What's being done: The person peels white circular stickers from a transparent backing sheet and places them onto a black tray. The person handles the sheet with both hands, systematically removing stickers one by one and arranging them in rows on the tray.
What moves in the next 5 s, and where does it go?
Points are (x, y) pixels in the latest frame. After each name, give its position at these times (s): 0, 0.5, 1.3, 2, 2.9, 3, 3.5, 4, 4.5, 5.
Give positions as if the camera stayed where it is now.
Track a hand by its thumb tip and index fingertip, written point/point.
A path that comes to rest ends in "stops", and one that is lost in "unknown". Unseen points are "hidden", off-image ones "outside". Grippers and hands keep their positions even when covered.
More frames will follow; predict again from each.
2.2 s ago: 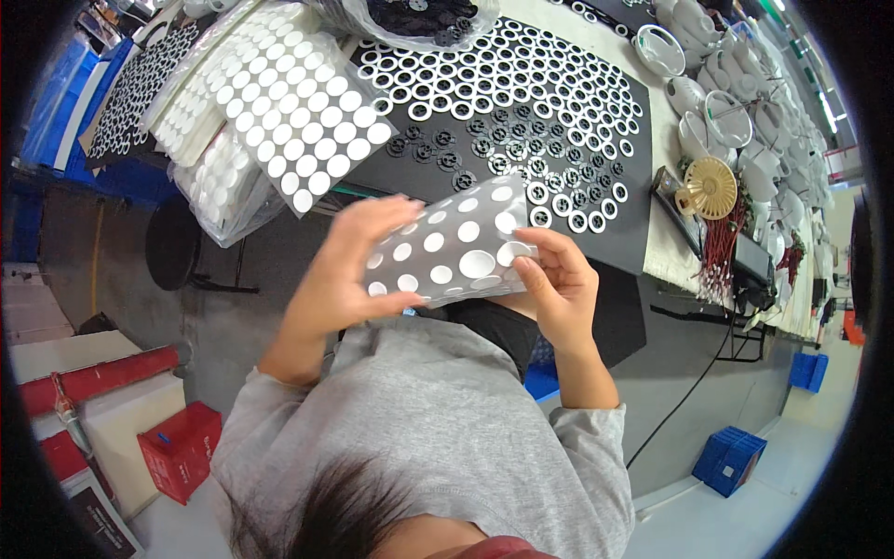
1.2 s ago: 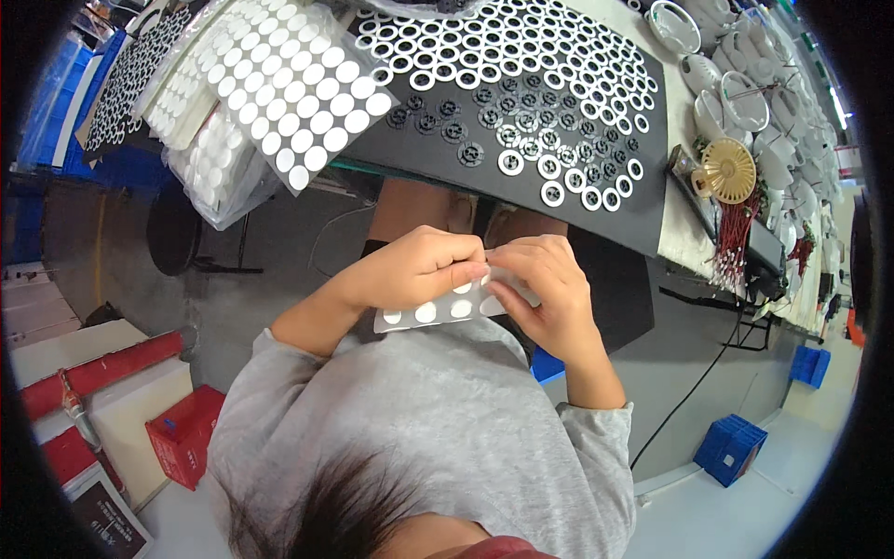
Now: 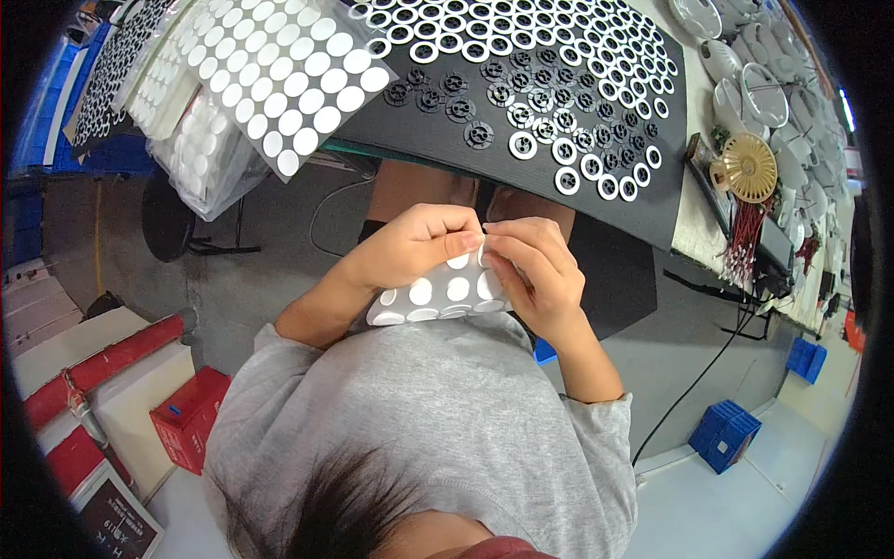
transparent sheet of white round stickers: (441, 286) (438, 280) (435, 273) (432, 274) (423, 224) (422, 228) (416, 238) (425, 231) stops
white ring sticker: (486, 256) (484, 255) (475, 236) (473, 245) (447, 211) (447, 210) (447, 218) (493, 142) (492, 138) (481, 133)
left hand: (481, 238)/(468, 258) (474, 236)/(467, 257) (463, 221)/(461, 240) (463, 228)/(453, 247) (448, 233)/(446, 212) (446, 235)/(447, 213) (452, 247)/(453, 227) stops
right hand: (490, 258)/(496, 240) (486, 257)/(493, 236) (483, 240)/(485, 219) (485, 241)/(487, 222) (494, 178)/(500, 168) (491, 184)/(492, 169) (464, 220)/(468, 207) (512, 135)/(517, 132) (506, 129)/(516, 127) (489, 195)/(476, 162)

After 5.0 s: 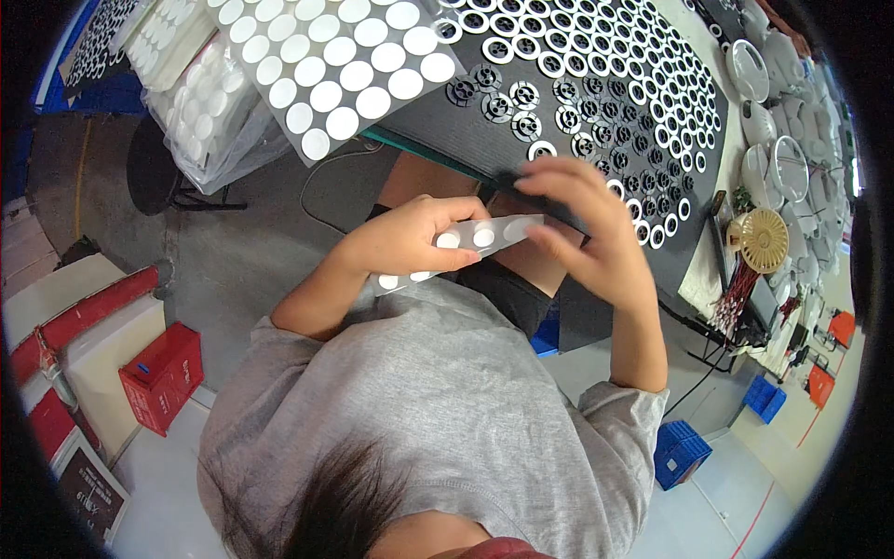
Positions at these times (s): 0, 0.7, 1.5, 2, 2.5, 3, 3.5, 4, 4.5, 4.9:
transparent sheet of white round stickers: (455, 246) (488, 256) (454, 285) (435, 297) (438, 270) (432, 263) (435, 265) (445, 262) (458, 258) (484, 247)
white ring sticker: hidden (532, 253) (521, 272) (539, 262) (558, 253) (597, 165) (597, 166) (599, 165) stops
left hand: (477, 262)/(483, 238) (495, 267)/(503, 236) (496, 275)/(500, 272) (486, 277)/(497, 278) (472, 243)/(477, 249) (464, 234)/(469, 240) (467, 241)/(471, 244) unknown
right hand: (538, 224)/(535, 189) (538, 240)/(530, 232) (526, 278)/(526, 261) (513, 284)/(516, 272) (574, 253)/(584, 244) (612, 165)/(614, 164) (610, 163)/(615, 158) (613, 163)/(617, 158) (540, 254)/(548, 197) (535, 242)/(538, 208)

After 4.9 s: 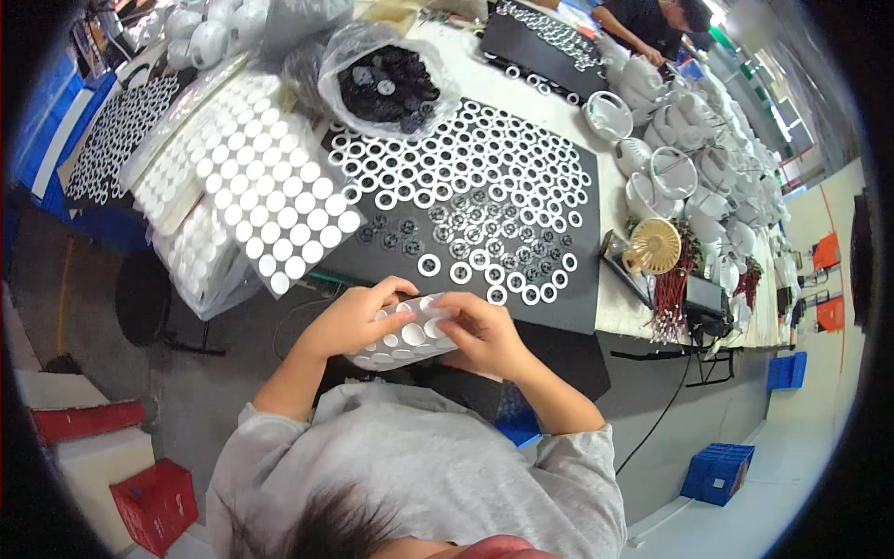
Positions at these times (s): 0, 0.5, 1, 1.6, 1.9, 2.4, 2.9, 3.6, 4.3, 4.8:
transparent sheet of white round stickers: (405, 338) (423, 340) (397, 362) (406, 372) (393, 370) (390, 376) (391, 378) (386, 384) (382, 363) (385, 367)
left hand: (412, 323)/(410, 299) (427, 350)/(421, 309) (423, 356)/(415, 336) (425, 359)/(417, 351) (420, 350)/(414, 347) (416, 352)/(418, 349) (412, 351)/(413, 355) (402, 356)/(406, 358) (400, 333)/(406, 338) (408, 338)/(409, 341)
right hand: (442, 326)/(435, 300) (445, 325)/(437, 309) (434, 342)/(428, 331) (440, 351)/(435, 342) (442, 350)/(437, 342) (436, 363)/(431, 353) (428, 355)/(427, 347) (431, 357)/(426, 347) (510, 270)/(516, 271) (524, 254)/(530, 257)

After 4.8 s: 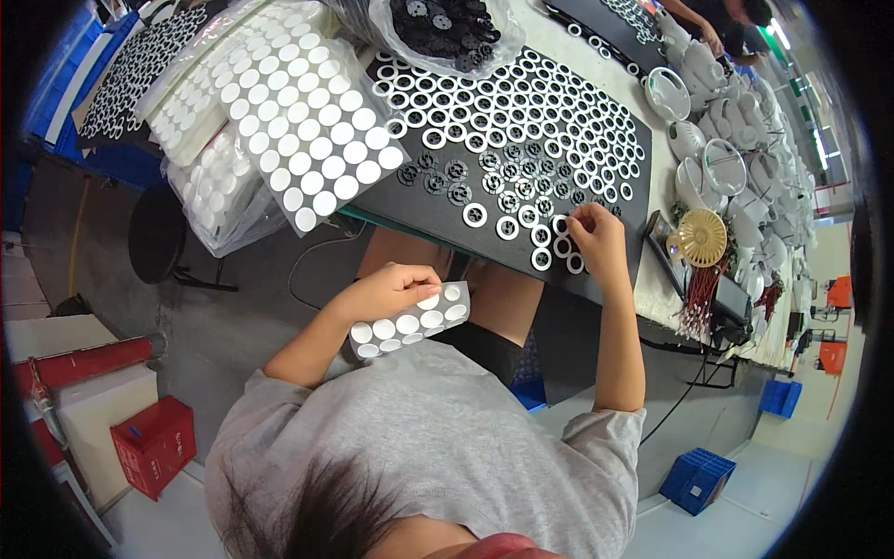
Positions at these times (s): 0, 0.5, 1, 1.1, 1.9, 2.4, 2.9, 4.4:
transparent sheet of white round stickers: (409, 320) (411, 321) (412, 321) (412, 320) (420, 321) (449, 307) (420, 329) (429, 319)
white ring sticker: hidden hidden hidden hidden hidden hidden (460, 312) (579, 240)
left hand: (438, 291)/(438, 294) (440, 294)/(438, 296) (441, 293)/(439, 296) (441, 293)/(439, 296) (443, 318)/(440, 305) (454, 306)/(446, 293) (452, 323)/(438, 317) (444, 310)/(432, 315)
right hand: (570, 219)/(575, 222) (568, 217)/(572, 219) (574, 216)/(578, 215) (576, 215)/(581, 213) (488, 303)/(487, 280) (479, 308)/(474, 289) (469, 317)/(473, 311) (588, 235)/(594, 235)

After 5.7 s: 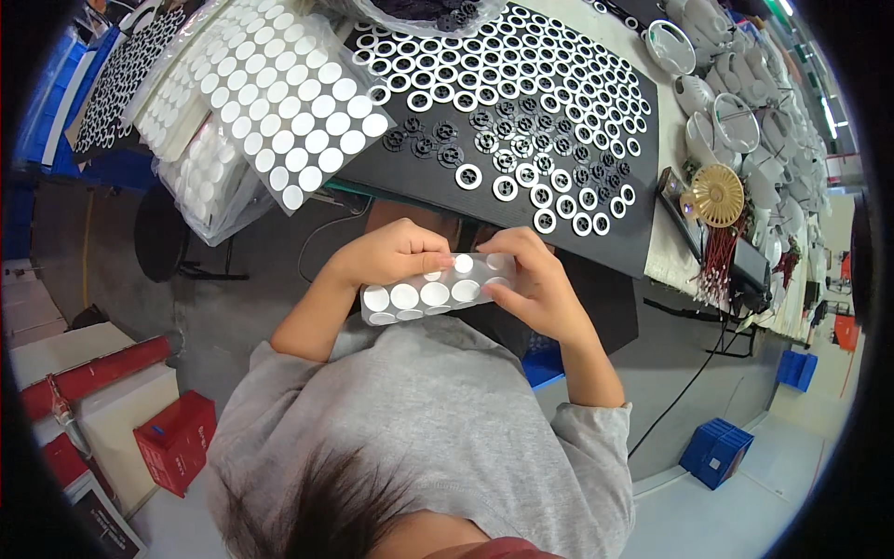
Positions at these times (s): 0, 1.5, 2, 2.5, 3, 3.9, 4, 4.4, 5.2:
transparent sheet of white round stickers: (436, 289) (429, 295) (426, 301) (423, 303) (421, 292) (422, 293) (422, 293) (422, 294) (429, 291)
white ring sticker: hidden hidden (485, 276) (485, 287) (610, 199) (607, 197) stops
left hand: (449, 265)/(438, 275) (462, 272)/(456, 273) (459, 273)/(450, 281) (455, 280)/(447, 287) (443, 265)/(439, 273) (447, 268)/(442, 276) (447, 269)/(442, 277) (447, 270)/(442, 278) (448, 292)/(438, 280)
right hand: (489, 291)/(488, 254) (494, 274)/(493, 257) (486, 276)/(495, 265) (498, 298)/(503, 288) (617, 194)/(619, 196) (617, 189)/(617, 193) (616, 189)/(616, 192) (613, 188)/(615, 190) (597, 208)/(606, 201)

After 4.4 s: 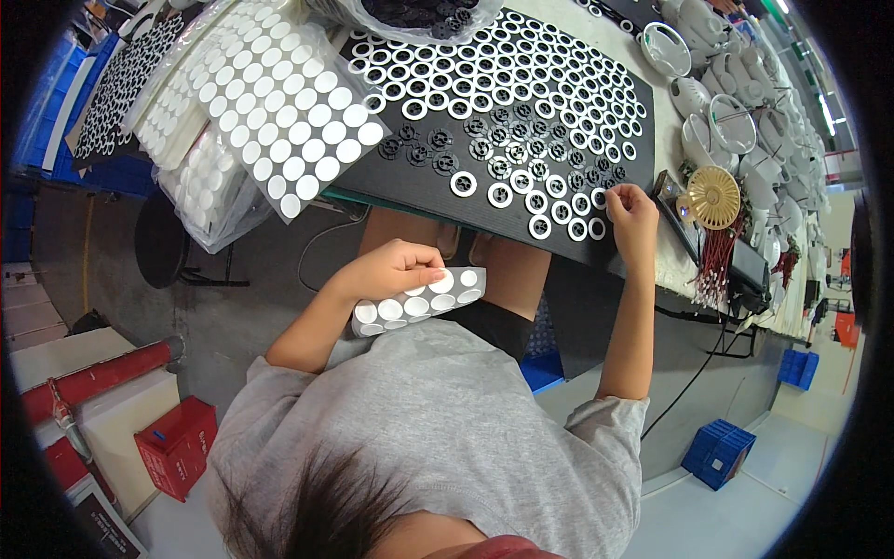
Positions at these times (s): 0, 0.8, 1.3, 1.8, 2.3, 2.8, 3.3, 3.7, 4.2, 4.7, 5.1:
transparent sheet of white round stickers: (419, 300) (425, 297) (420, 304) (418, 313) (430, 316) (433, 332) (429, 333) (431, 337) (435, 333) (439, 305) (428, 302)
white ring sticker: hidden hidden hidden hidden hidden hidden hidden hidden hidden (503, 277) (569, 177)
left hand: (443, 276)/(439, 284) (444, 298)/(434, 287) (458, 295)/(443, 286) (447, 295)/(436, 295) (446, 293)/(434, 301) (451, 310)/(439, 307) (456, 310)/(440, 313) (460, 323)/(451, 323) (463, 317)/(457, 320) (452, 290)/(443, 300) (442, 293)/(429, 299)
right hand: (609, 192)/(611, 194) (592, 212)/(601, 205) (471, 286)/(468, 269) (472, 288)/(463, 274) (466, 293)/(460, 274) (468, 302)/(460, 286) (471, 306)/(461, 290) (474, 315)/(468, 303) (478, 307)/(477, 294) (519, 274)/(522, 263) (579, 171)/(582, 175)

